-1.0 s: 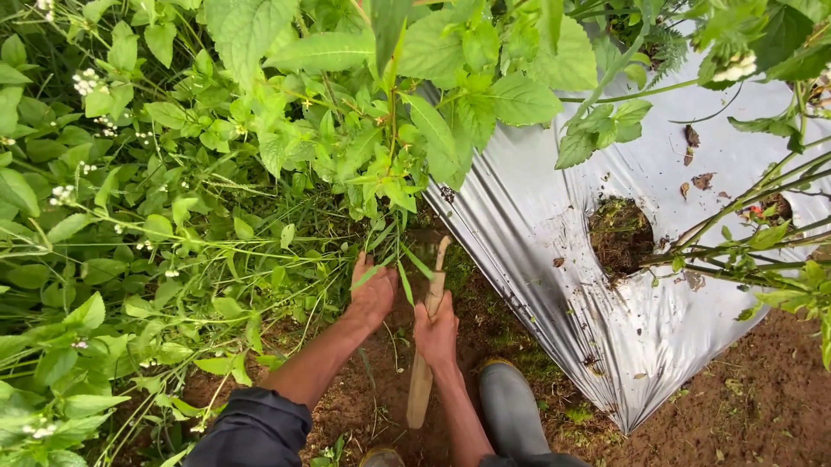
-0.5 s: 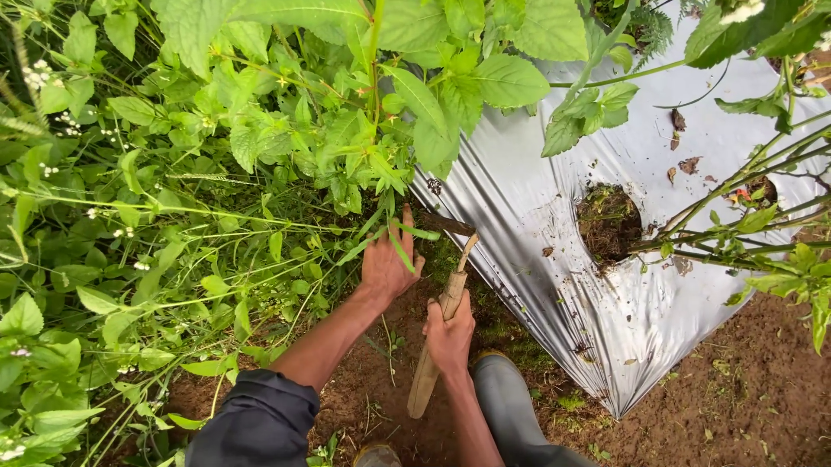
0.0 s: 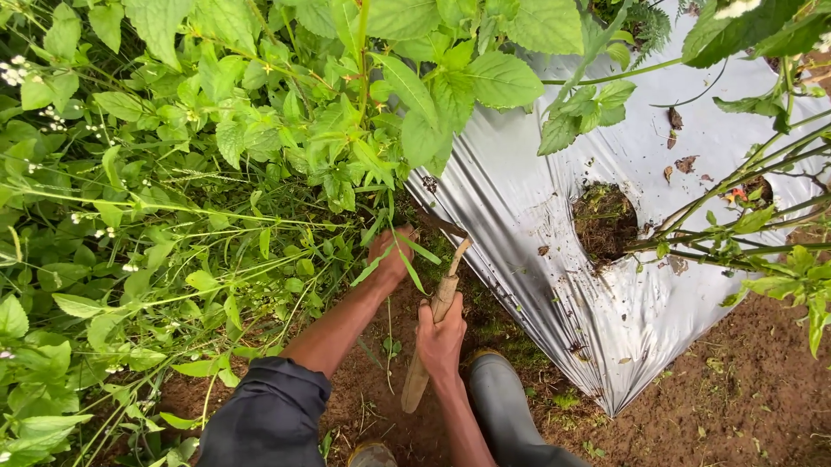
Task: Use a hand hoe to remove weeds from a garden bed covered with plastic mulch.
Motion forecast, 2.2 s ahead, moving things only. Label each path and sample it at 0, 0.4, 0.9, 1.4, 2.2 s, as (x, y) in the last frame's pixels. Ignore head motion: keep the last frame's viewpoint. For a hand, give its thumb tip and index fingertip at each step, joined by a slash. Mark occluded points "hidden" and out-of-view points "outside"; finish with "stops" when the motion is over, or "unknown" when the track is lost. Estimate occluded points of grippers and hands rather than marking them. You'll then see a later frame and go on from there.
wooden-handled hand hoe: (441, 302) (432, 302) (426, 303) (411, 296) (419, 284)
left hand: (422, 251)/(410, 248) (407, 239)/(399, 238) (400, 251)/(385, 243) (373, 253)/(373, 268) (358, 245)/(366, 263)
right hand: (427, 309)/(439, 298) (420, 313)/(429, 304) (412, 308)/(421, 301) (397, 297)/(407, 292) (406, 291)/(411, 288)

